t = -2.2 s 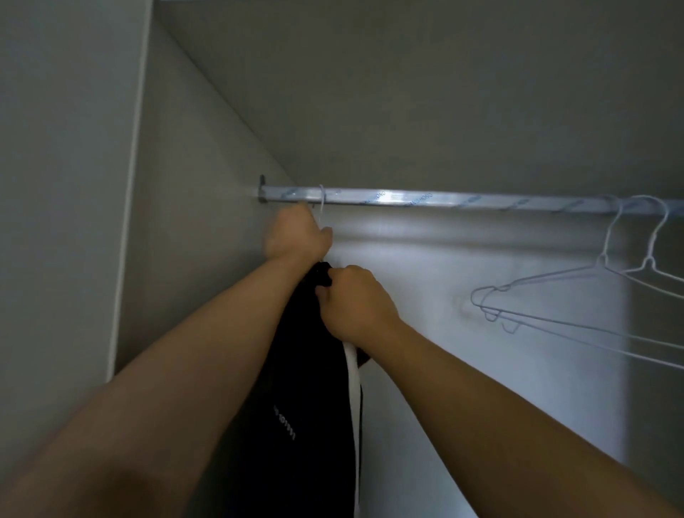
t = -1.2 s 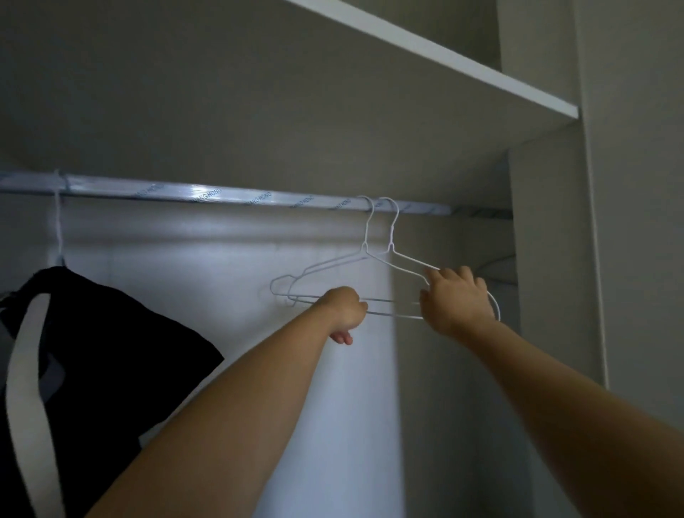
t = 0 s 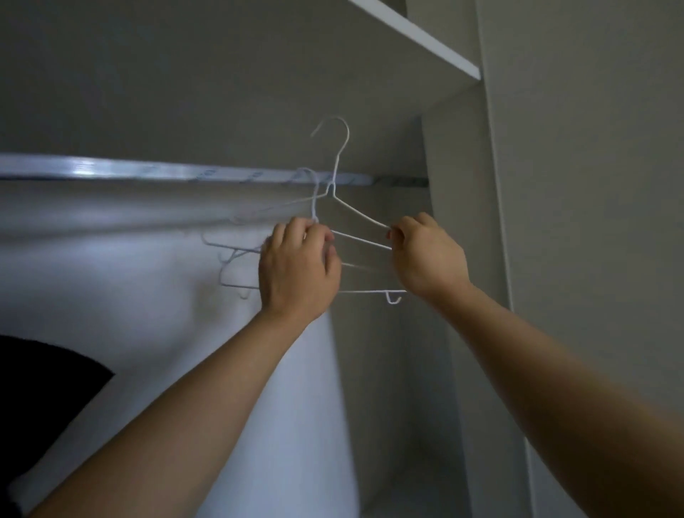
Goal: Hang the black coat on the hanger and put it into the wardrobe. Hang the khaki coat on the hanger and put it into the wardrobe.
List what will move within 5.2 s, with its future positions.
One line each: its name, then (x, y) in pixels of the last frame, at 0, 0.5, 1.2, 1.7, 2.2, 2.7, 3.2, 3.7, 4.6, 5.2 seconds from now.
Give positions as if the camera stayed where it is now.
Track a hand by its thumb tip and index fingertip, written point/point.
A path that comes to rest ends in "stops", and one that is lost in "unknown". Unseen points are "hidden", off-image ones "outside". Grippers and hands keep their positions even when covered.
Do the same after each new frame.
white wire hanger: (333, 224) (676, 324) hidden hidden hidden hidden hidden hidden hidden hidden
left hand: (329, 249)/(328, 240) (651, 319)/(640, 292) unknown
right hand: (397, 227)/(396, 235) outside unknown

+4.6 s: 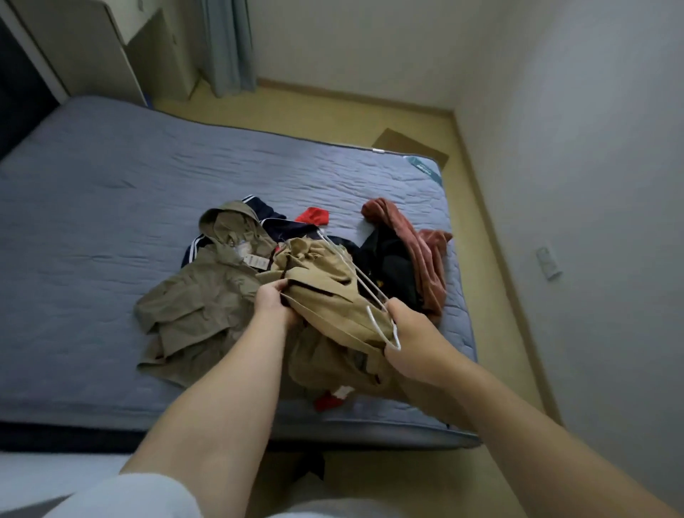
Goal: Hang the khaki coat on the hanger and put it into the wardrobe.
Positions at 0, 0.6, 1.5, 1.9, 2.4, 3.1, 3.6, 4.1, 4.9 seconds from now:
white wire hanger: (379, 308) (505, 372) outside outside (668, 416) (550, 421) (616, 502) outside hidden
khaki coat with black sleeves: (337, 320) (385, 339) (458, 356) (484, 381) (450, 356) (429, 367) (469, 402) outside outside
left hand: (288, 282)/(303, 277) (478, 407)/(495, 380) (422, 318)/(395, 311) (471, 295)/(472, 287) (506, 258)/(495, 247) (528, 304)/(509, 294) (680, 446)/outside outside unknown
right hand: (385, 342)/(383, 328) (470, 329)/(466, 333) outside outside (635, 381)/(639, 394) (554, 384)/(546, 412) (638, 449)/(636, 446) outside unknown

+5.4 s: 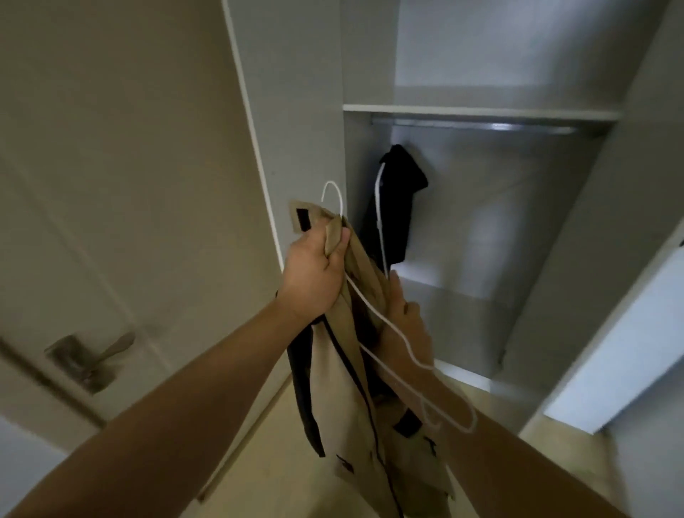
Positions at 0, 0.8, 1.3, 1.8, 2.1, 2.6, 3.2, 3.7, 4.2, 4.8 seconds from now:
white wire hanger: (355, 304) (372, 235) (400, 231) (388, 218) (378, 206) (427, 188) (477, 172) (456, 186) (445, 181) (498, 187)
khaki coat with black sleeves: (358, 368) (369, 279) (383, 272) (356, 267) (357, 256) (402, 244) (458, 221) (446, 210) (418, 206) (460, 235)
left hand: (339, 233)/(340, 253) (364, 185)/(362, 193) (394, 173)/(391, 182) (385, 171)/(384, 171) (371, 158)/(373, 161) (429, 154)/(427, 165) (478, 147)/(474, 158) (452, 172)/(448, 182) (449, 174)/(449, 176) (493, 185)/(497, 182)
right hand: (358, 323)/(392, 271) (481, 210)/(468, 222) (451, 216)/(442, 201) (488, 193)/(479, 192) (492, 188)/(487, 186) (446, 164)/(442, 176) (494, 187)/(496, 188) (467, 196)/(471, 197) (441, 187)/(448, 185) (498, 200)/(507, 192)

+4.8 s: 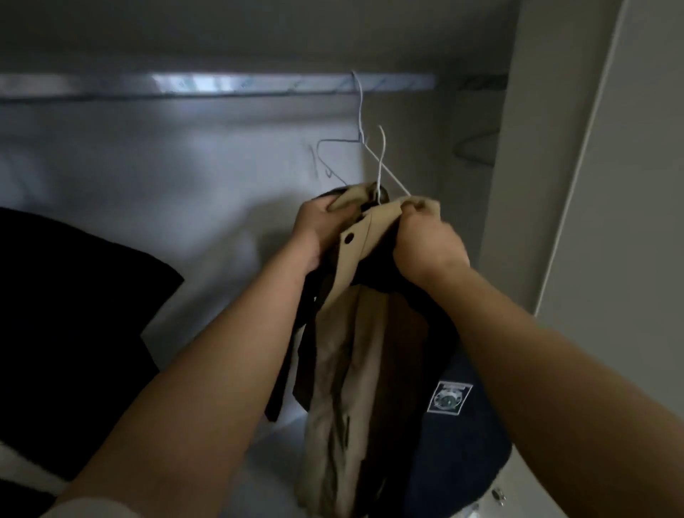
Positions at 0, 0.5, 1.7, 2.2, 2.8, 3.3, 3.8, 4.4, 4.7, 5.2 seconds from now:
white wire hanger: (378, 208) (352, 135) (313, 172) (313, 172) (313, 172) (313, 172) (313, 172) (313, 172) (313, 172) hidden
khaki coat with black sleeves: (369, 358) (366, 282) (301, 323) (312, 318) (325, 327) (322, 326) (315, 303) (318, 302) (319, 296) (320, 294)
left hand: (363, 208)/(361, 201) (325, 185)/(310, 148) (312, 266)/(286, 244) (301, 262)/(280, 254) (324, 277)/(319, 258) (328, 312)/(316, 289) (329, 320)/(325, 325) (332, 402)/(336, 396) (328, 399)/(326, 388) (349, 453)/(345, 459)
right hand: (410, 233)/(403, 211) (371, 160)/(365, 147) (303, 254)/(324, 237) (330, 247)/(334, 229) (334, 220)/(333, 210) (345, 261)/(340, 260) (329, 367)/(339, 363) (330, 395)/(341, 379) (339, 429)/(348, 418) (353, 406)/(354, 406)

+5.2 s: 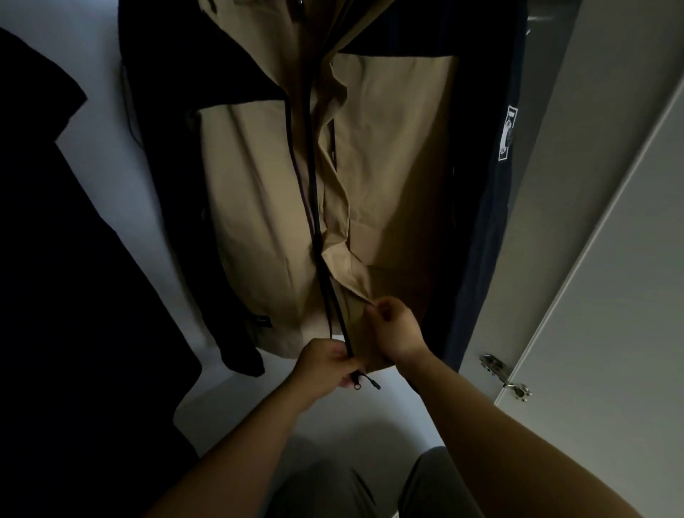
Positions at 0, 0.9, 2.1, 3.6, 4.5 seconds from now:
khaki coat with black sleeves: (318, 166) (333, 173) (334, 209) stops
left hand: (368, 359)/(363, 367) (371, 350)/(363, 361) (329, 356)/(325, 356) (360, 349)/(346, 337) (356, 352)/(346, 350)
right hand: (369, 307)/(369, 308) (374, 378)/(372, 384) (371, 359)/(365, 362) (355, 371)/(352, 384) (352, 398)/(355, 378)

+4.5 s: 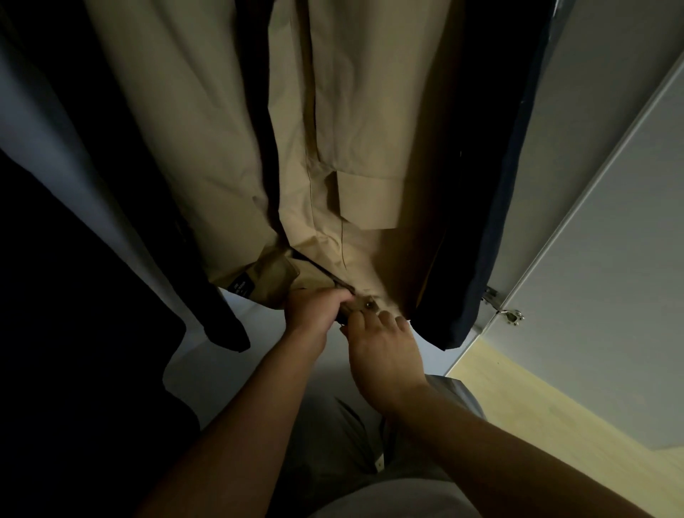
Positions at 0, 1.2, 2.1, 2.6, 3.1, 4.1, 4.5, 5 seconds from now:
khaki coat with black sleeves: (310, 128) (307, 135) (311, 134) (313, 134) (306, 135) (310, 134) (311, 137) (306, 144)
left hand: (352, 295)/(341, 294) (315, 286)/(321, 285) (324, 299)/(321, 292) (331, 303)/(321, 300) (325, 308)/(316, 310) (328, 299)/(322, 291) (330, 299)/(315, 281) (320, 316)/(317, 299)
right hand: (353, 343)/(354, 322) (343, 304)/(340, 313) (337, 315)/(334, 322) (333, 315)/(333, 324) (326, 320)/(323, 324) (332, 327)/(342, 314) (334, 318)/(339, 306) (323, 328)/(332, 321)

